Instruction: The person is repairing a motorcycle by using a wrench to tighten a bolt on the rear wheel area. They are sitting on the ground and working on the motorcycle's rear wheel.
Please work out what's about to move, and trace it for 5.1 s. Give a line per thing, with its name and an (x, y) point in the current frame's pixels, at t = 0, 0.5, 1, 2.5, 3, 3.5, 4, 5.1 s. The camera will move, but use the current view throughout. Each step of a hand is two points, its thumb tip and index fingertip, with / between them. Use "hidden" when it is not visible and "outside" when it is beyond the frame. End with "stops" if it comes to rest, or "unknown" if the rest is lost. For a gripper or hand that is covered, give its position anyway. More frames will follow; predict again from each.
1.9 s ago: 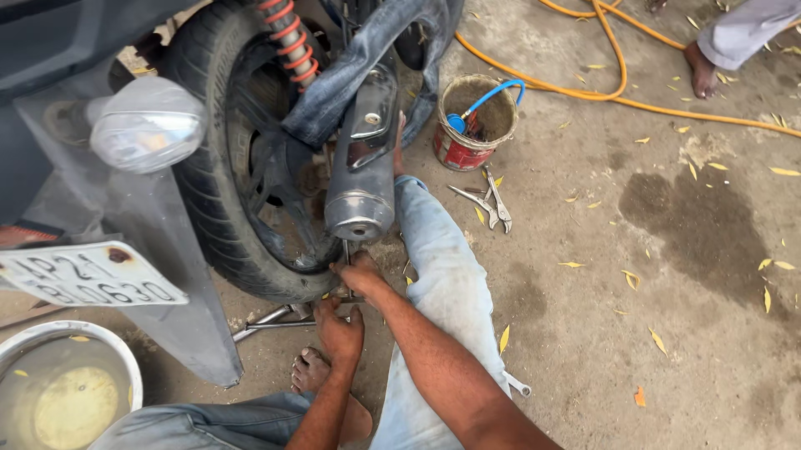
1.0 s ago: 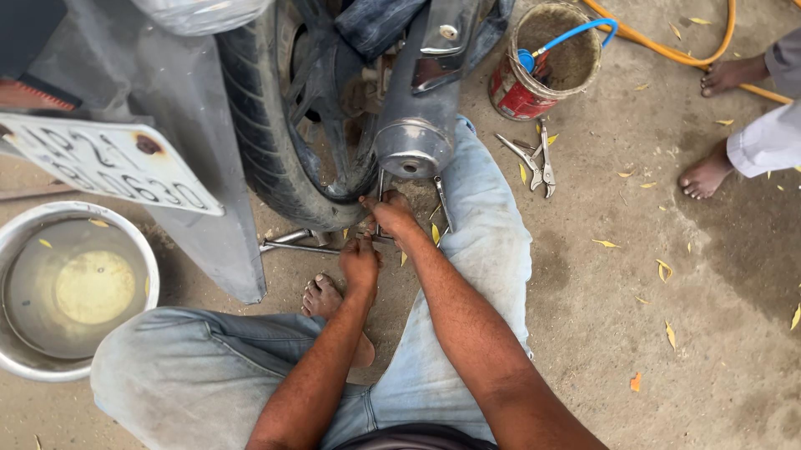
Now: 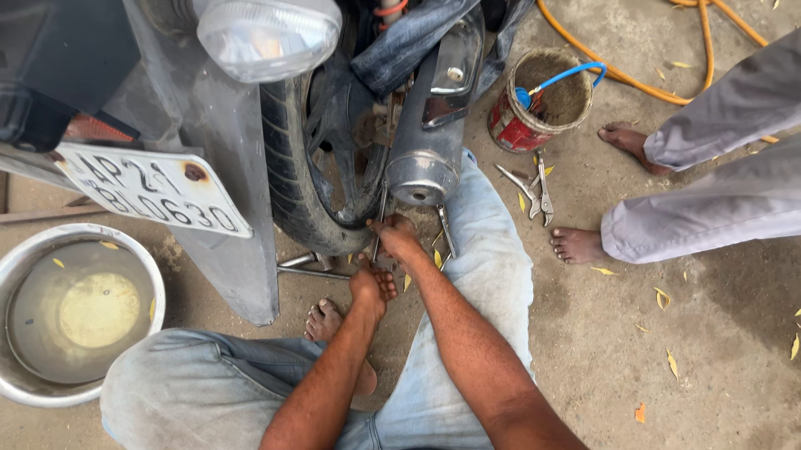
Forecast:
left hand: (360, 256)/(381, 269) (386, 275)/(366, 266) (371, 255)/(386, 263) (369, 242)/(406, 257) (393, 275)/(375, 257) (378, 252)/(379, 250) (374, 253)/(373, 261) (355, 243)/(372, 253)

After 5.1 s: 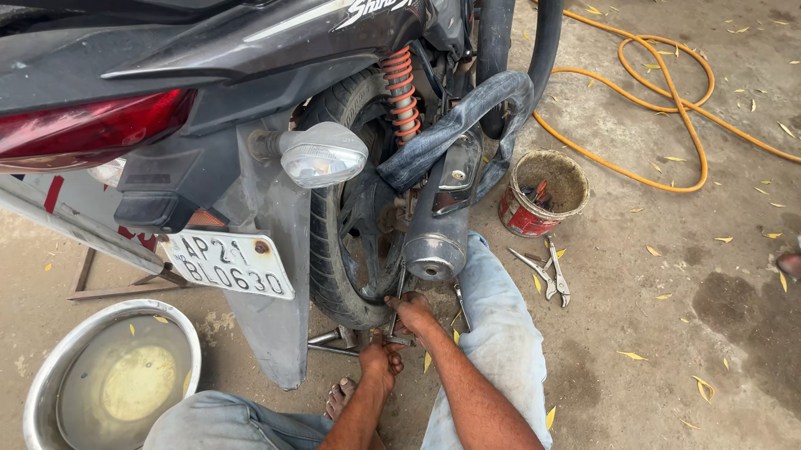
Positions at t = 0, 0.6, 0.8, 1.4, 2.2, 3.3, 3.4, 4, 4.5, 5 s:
left hand: (376, 326)/(392, 336) (415, 352)/(386, 335) (402, 339)/(390, 338) (393, 339)/(391, 343) (413, 340)/(403, 337) (419, 353)/(400, 327) (421, 352)/(402, 330) (380, 331)/(398, 334) (397, 335)/(392, 347) (417, 357)/(409, 334)

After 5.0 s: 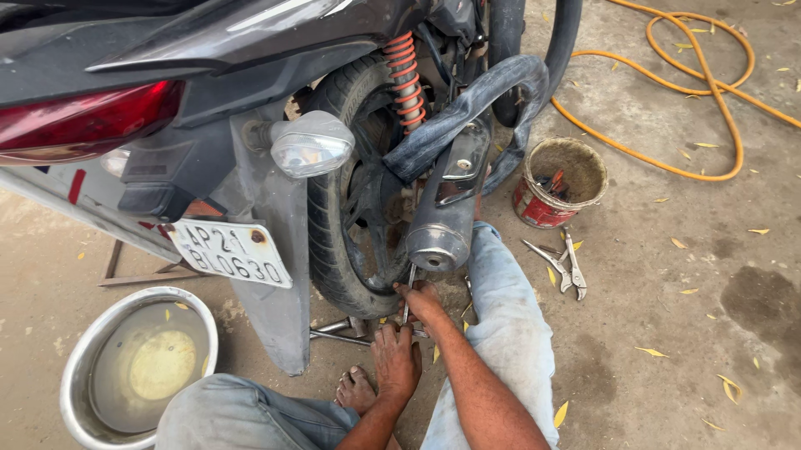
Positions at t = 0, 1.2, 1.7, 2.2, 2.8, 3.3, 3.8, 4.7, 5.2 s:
T-handle socket wrench: (411, 280) (406, 301) (412, 301) (405, 291) stops
left hand: (416, 347)/(408, 324) (391, 336)/(390, 333) (421, 360)/(399, 344) (382, 322)/(405, 331) (388, 324)/(411, 348) (405, 345)/(394, 331) (388, 331)/(392, 346) (381, 331)/(401, 331) (376, 329)/(399, 331)
right hand: (398, 285)/(402, 294) (390, 332)/(411, 334) (395, 330)/(421, 331) (392, 317)/(397, 320) (395, 308)/(380, 334) (383, 308)/(391, 329) (392, 320)/(403, 338) (391, 311)/(390, 322) (389, 310)/(381, 331)

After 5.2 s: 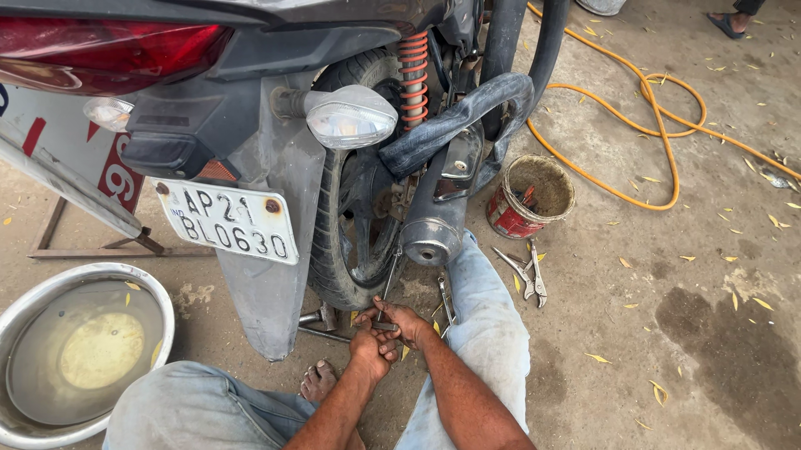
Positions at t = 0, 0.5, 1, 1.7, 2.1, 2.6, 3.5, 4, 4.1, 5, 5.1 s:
left hand: (362, 316)/(385, 318) (365, 326)/(382, 333) (380, 331)/(344, 315) (385, 324)/(367, 318) (366, 310)/(385, 327) (362, 311)/(379, 329) (375, 334)/(355, 314) (379, 314)/(376, 320) (367, 310)/(378, 324) (381, 327)/(381, 328) (388, 333)/(382, 329)
right hand: (377, 298)/(366, 318) (372, 300)/(393, 325) (370, 309)/(384, 319) (370, 311)/(381, 317) (370, 303)/(369, 314) (370, 301)/(359, 319) (368, 308)/(378, 315) (372, 300)/(380, 306) (372, 300)/(377, 306) (378, 296)/(386, 314) (377, 294)/(388, 312)

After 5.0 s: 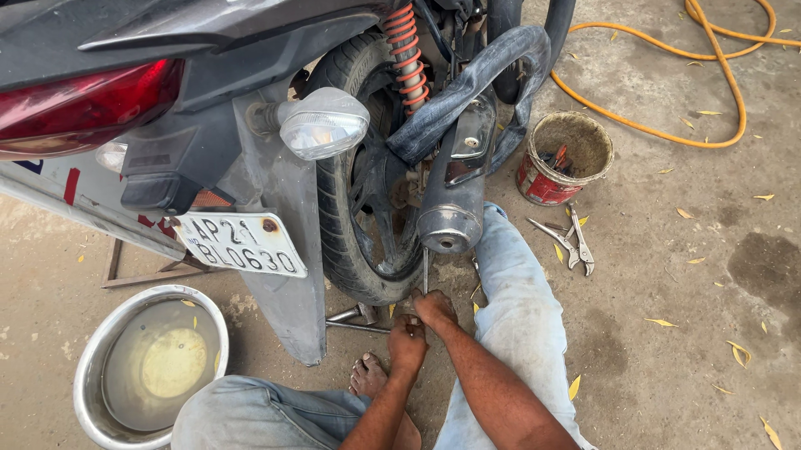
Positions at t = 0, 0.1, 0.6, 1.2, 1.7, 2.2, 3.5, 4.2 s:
left hand: (418, 321)/(418, 322) (426, 326)/(420, 323) (408, 312)/(414, 324) (414, 323)/(401, 310) (427, 324)/(406, 310) (398, 307)/(413, 318) (399, 308)/(417, 324) (419, 330)/(395, 316)

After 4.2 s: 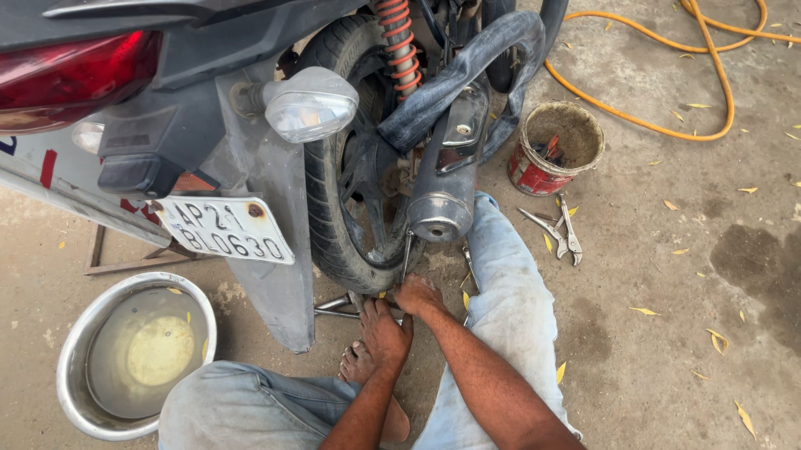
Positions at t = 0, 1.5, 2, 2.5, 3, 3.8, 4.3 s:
left hand: (407, 318)/(383, 304) (404, 308)/(409, 310) (404, 303)/(404, 306) (381, 295)/(374, 294) (412, 315)/(387, 296) (398, 300)/(408, 306) (398, 303)/(410, 317)
right hand: (394, 289)/(408, 287) (402, 272)/(408, 289) (399, 272)/(413, 297) (393, 284)/(406, 297) stops

